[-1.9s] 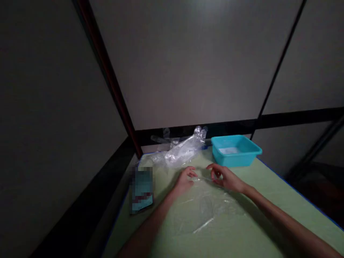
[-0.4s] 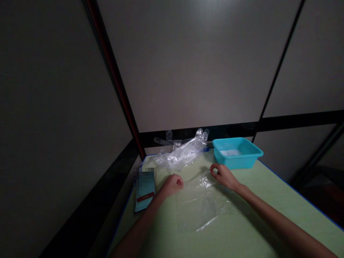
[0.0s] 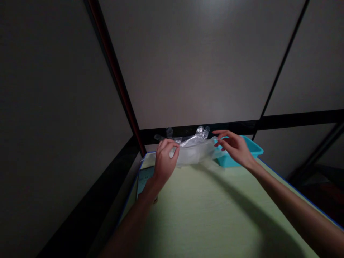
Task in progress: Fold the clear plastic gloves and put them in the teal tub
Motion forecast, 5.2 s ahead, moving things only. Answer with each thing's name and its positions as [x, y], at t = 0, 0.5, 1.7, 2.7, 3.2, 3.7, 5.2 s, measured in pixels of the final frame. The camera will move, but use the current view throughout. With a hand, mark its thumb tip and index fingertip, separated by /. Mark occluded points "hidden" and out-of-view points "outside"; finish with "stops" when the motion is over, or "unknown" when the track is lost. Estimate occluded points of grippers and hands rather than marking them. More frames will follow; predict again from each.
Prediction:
clear plastic glove: [195, 152] [202, 193] [211, 200] [213, 205] [215, 206] [216, 207] [219, 200]
left hand: [177, 150]/[179, 151] [184, 207]/[189, 213] [195, 189]/[196, 175] [190, 187]/[197, 175] [195, 190]/[204, 180] [197, 191]/[204, 185] [208, 220]/[217, 198]

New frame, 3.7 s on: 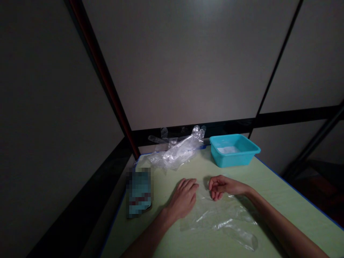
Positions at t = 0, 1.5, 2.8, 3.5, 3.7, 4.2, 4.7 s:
clear plastic glove: [214, 211] [217, 204] [216, 203] [216, 204] [216, 205] [215, 218] [215, 219]
left hand: [194, 194]/[202, 188] [206, 226]/[215, 202] [230, 255]/[235, 221] outside/[231, 226] [210, 243]/[216, 217] outside/[245, 239] [205, 197]/[214, 193]
right hand: [213, 192]/[211, 191] [254, 241]/[247, 240] [222, 199]/[222, 198] [222, 195]/[221, 194] [223, 192]/[214, 187] [209, 197]/[194, 198] [240, 186]/[226, 180]

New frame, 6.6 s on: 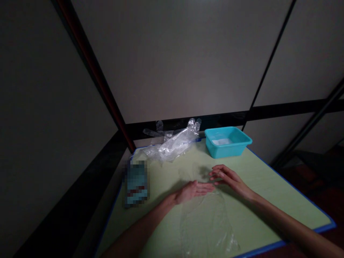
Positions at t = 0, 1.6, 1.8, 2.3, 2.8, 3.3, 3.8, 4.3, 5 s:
clear plastic glove: [204, 209] [202, 210] [201, 201] [199, 182] [200, 182] [200, 182] [199, 180] [198, 180] [197, 182]
left hand: [198, 180]/[214, 188] [190, 173]/[210, 190] [188, 171]/[209, 187] [183, 165]/[205, 181] [186, 164]/[205, 181] [186, 164]/[204, 180] [183, 161]/[202, 175] [184, 173]/[181, 159] unknown
right hand: [219, 173]/[213, 171] [238, 227]/[228, 230] [223, 198]/[222, 200] [213, 168]/[214, 169] [214, 175]/[215, 170] [214, 184]/[213, 174] [214, 184]/[213, 174] [218, 185]/[214, 173] [210, 218]/[204, 191]

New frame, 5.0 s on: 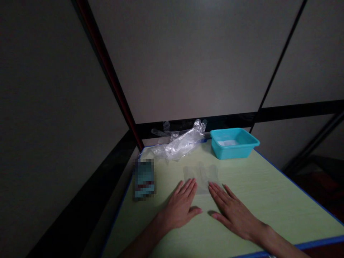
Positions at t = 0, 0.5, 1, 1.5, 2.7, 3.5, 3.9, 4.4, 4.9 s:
clear plastic glove: [202, 181] [200, 180] [201, 178] [201, 179] [200, 179] [202, 179] [202, 178] [204, 184] [200, 200]
right hand: [214, 216]/[208, 189] [218, 213]/[213, 185] [210, 172]/[207, 163] [201, 157]/[195, 157] [208, 216]/[202, 187] [222, 196]/[218, 197] [222, 193]/[215, 190] [225, 182]/[218, 174] [221, 192]/[225, 190]

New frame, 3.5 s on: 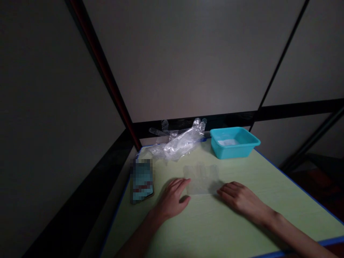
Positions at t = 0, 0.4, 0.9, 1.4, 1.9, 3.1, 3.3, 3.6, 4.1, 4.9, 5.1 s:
clear plastic glove: [202, 180] [202, 179] [205, 185] [200, 202] [205, 195] [204, 195] [203, 194] [201, 193] [204, 193] [205, 195] [206, 196]
left hand: [187, 197]/[192, 181] [191, 198]/[194, 185] [190, 182]/[191, 188] [192, 174]/[189, 178] [212, 171]/[214, 166] [212, 204]/[202, 176] [207, 206]/[199, 177] [205, 206]/[197, 177] [204, 205]/[194, 174] [184, 177]/[195, 179] [181, 175]/[192, 178]
right hand: [223, 197]/[219, 198] [223, 194]/[216, 191] [226, 183]/[219, 175] [222, 193]/[226, 191] [233, 202]/[235, 204] [205, 195]/[201, 175] [205, 195]/[201, 175] [204, 195]/[203, 174] [207, 197]/[204, 174] [218, 192]/[210, 175] [234, 200]/[224, 196]

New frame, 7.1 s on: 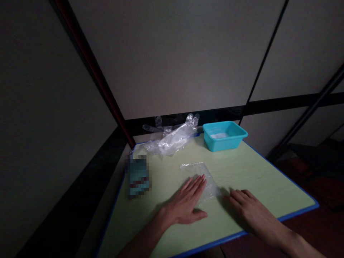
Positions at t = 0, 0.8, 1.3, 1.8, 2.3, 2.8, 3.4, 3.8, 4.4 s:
left hand: [206, 217]/[207, 181] [183, 186]/[183, 164] [183, 185]/[182, 164] [182, 185]/[184, 166] [182, 182]/[184, 169] [190, 180]/[189, 169] [190, 181]/[189, 171] stops
right hand: [237, 205]/[225, 202] [212, 193]/[198, 166] unknown

